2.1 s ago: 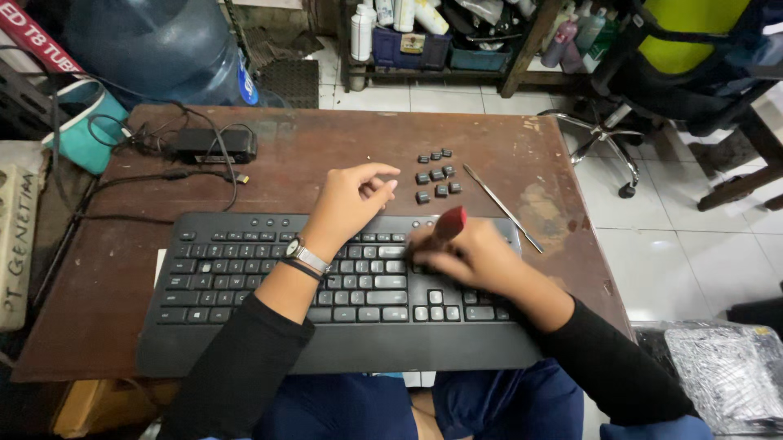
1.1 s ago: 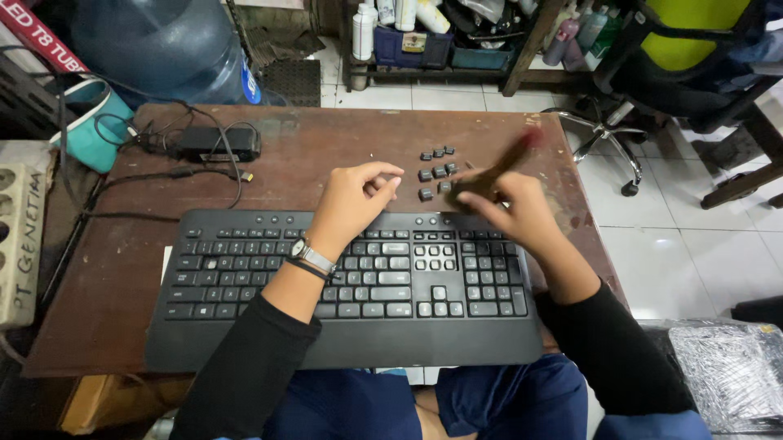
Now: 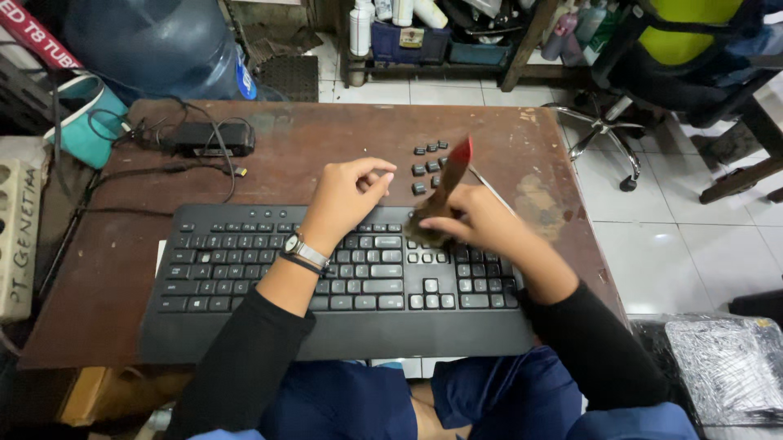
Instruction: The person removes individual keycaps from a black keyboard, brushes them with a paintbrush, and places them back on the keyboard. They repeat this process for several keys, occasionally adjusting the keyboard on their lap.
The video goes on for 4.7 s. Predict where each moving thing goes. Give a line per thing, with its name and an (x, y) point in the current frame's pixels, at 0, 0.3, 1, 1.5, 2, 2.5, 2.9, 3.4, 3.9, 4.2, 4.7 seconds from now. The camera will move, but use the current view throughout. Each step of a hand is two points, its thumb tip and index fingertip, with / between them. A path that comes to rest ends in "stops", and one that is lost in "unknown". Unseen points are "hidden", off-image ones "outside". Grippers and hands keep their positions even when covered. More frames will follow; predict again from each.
wooden paintbrush with red tip: (442, 196) (474, 180) (435, 216) (436, 214) (555, 148) (452, 213) (548, 134) (533, 155) (531, 156) (549, 125) (542, 149)
small black keycap: (443, 144) (443, 144) (443, 144) (443, 144) (443, 144) (443, 144) (443, 144) (443, 144) (431, 147) (423, 150) (406, 154)
left hand: (387, 179)/(395, 171) (388, 176)/(395, 170) (389, 178)/(396, 170) (390, 180)/(396, 173) (388, 179)/(396, 170) (387, 179)/(393, 171) (388, 179)/(394, 169) (423, 151)/(431, 144) (454, 142)/(451, 140) (463, 129)/(461, 129) (401, 158)/(406, 142)
right hand: (422, 226)/(446, 223) (454, 215)/(470, 214) (421, 247)/(443, 246) (416, 240)/(436, 238) (490, 162)/(505, 136) (434, 261)/(463, 251) (536, 159)/(553, 158) (523, 166)/(548, 157) (521, 167)/(541, 155) (537, 134)/(552, 132) (491, 156)/(513, 120)

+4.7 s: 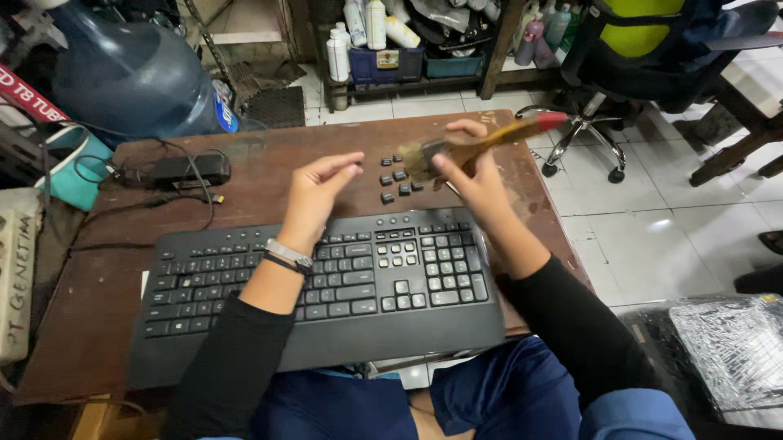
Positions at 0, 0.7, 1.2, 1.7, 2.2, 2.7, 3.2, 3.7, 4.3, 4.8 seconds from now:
wooden paintbrush with red tip: (480, 144) (449, 182) (439, 213) (426, 213) (439, 211) (435, 198) (449, 191) (438, 212) (493, 113) (464, 162)
small black keycap: (360, 164) (380, 174) (379, 194) (366, 193) (372, 191) (375, 181) (378, 184) (384, 190) (392, 197) (401, 213)
left hand: (356, 168)/(359, 153) (377, 176)/(381, 162) (387, 195)/(394, 174) (374, 189)/(386, 173) (375, 190)/(387, 179) (374, 186)/(381, 170) (378, 187)/(383, 172) (383, 189)/(397, 174) (391, 200)/(401, 186) (394, 218)/(404, 204)
right hand: (434, 156)/(451, 121) (408, 185)/(414, 166) (401, 205)/(391, 190) (399, 199)/(384, 190) (418, 195)/(404, 194) (415, 184)/(403, 179) (407, 199)/(401, 176) (407, 198)/(391, 197) (474, 154)/(496, 131) (473, 166)/(478, 153)

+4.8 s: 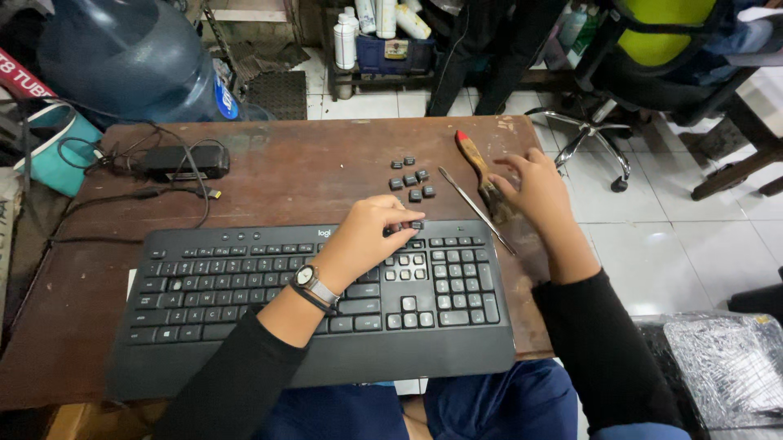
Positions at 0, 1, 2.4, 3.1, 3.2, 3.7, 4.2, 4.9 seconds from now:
small black keycap: (416, 226) (413, 239) (413, 242) stops
small black keycap: (409, 160) (409, 160) (409, 160) (409, 160) (409, 160) (409, 160) (409, 160) (403, 194)
left hand: (409, 231)/(420, 217) (406, 237)/(409, 230) (409, 246)/(407, 244) (406, 248)/(400, 246) (404, 247)/(399, 247) (399, 227)/(398, 225) (392, 203)/(393, 200) (403, 202)/(407, 183)
right hand: (492, 178)/(498, 164) (424, 245)/(427, 235) (425, 247)/(432, 244) (424, 242)/(429, 243) (422, 243)/(427, 243) (424, 240)/(424, 236) (425, 157)/(425, 151) (405, 211)/(398, 195)

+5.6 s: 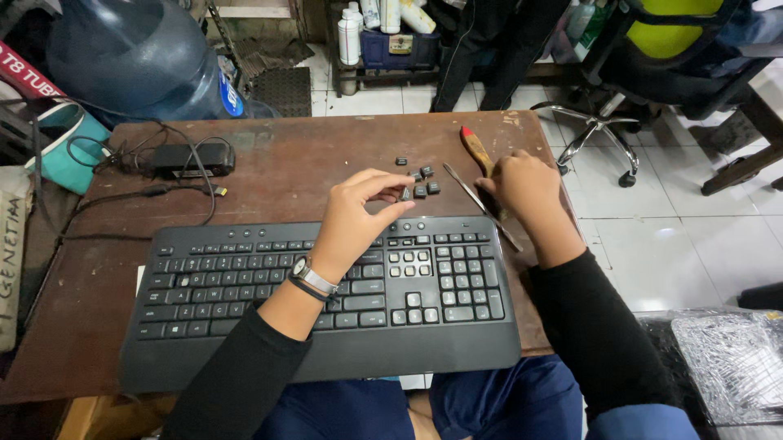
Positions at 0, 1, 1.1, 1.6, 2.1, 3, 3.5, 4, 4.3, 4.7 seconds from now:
wooden paintbrush with red tip: (489, 171) (470, 191) (475, 172) (474, 200) (457, 193) (495, 169) (475, 187) (499, 182) (503, 175) (507, 140)
left hand: (410, 204)/(412, 177) (405, 204)/(407, 172) (409, 201)/(409, 169) (391, 201)/(389, 145) (391, 197)/(383, 140) (405, 196)/(404, 158) (402, 202)/(407, 181) (401, 195)/(408, 167) (403, 191)/(409, 167) (416, 213)/(421, 190)
right hand: (482, 182)/(501, 174) (438, 195)/(452, 186) (451, 173)/(465, 169) (438, 201)/(450, 193) (429, 197)/(438, 191) (479, 168)/(481, 163) (443, 190)/(457, 181) (466, 184)/(477, 176) (477, 177)/(485, 169) (499, 162)/(514, 143)

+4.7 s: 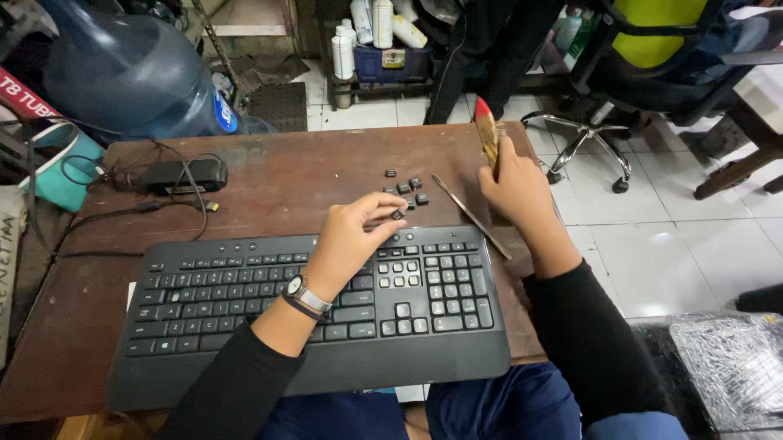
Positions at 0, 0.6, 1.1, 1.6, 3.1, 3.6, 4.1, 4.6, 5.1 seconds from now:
wooden paintbrush with red tip: (492, 149) (485, 190) stops
small black keycap: (398, 214) (388, 214) (391, 224) (394, 242) (391, 250) stops
left hand: (402, 223)/(407, 200) (389, 223)/(393, 200) (392, 233)/(393, 220) (387, 240)/(386, 237) (391, 255)/(387, 250) stops
right hand: (485, 171)/(499, 152) (413, 204)/(408, 196) (400, 228)/(404, 217) (402, 252)/(407, 241) (400, 254)/(407, 251) (403, 253)/(409, 251) (400, 249)/(404, 248) stops

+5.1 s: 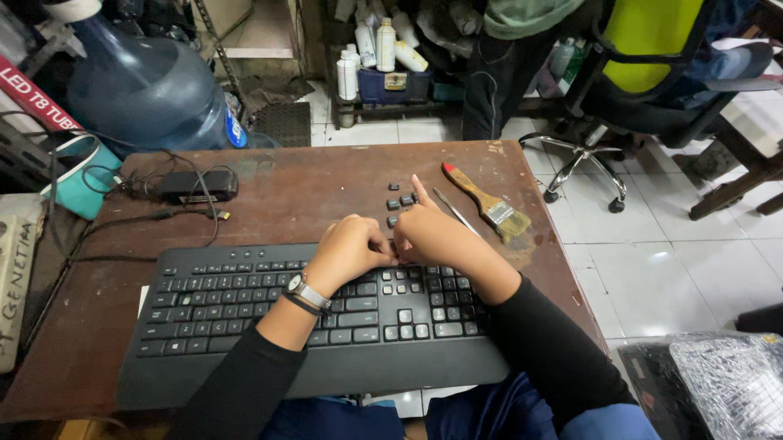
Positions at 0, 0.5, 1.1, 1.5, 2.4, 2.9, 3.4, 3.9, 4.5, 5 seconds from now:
wooden paintbrush with red tip: (486, 203) (486, 203) (486, 203) (486, 203) (482, 201) (503, 149) (472, 208) (487, 199) (473, 197) (461, 197)
small black keycap: (394, 186) (394, 186) (394, 186) (391, 185) (375, 196) (385, 209) (385, 208) (384, 206) hidden hidden
left hand: (392, 263)/(386, 259) (384, 252)/(386, 239) (390, 238)/(396, 228) (369, 209)/(372, 205) (379, 200)/(382, 181) (393, 216)/(393, 193) (385, 213)/(385, 199) (388, 207)/(390, 196) (396, 214)/(397, 203) (392, 217)/(385, 182)
right hand: (402, 259)/(405, 256) (397, 255)/(398, 255) (433, 184)/(437, 181) (394, 187)/(392, 181) (473, 208)/(485, 193) (501, 145)/(506, 135) (448, 217)/(469, 196) (471, 209)/(484, 188) (454, 199)/(470, 188) (422, 208)/(434, 186)

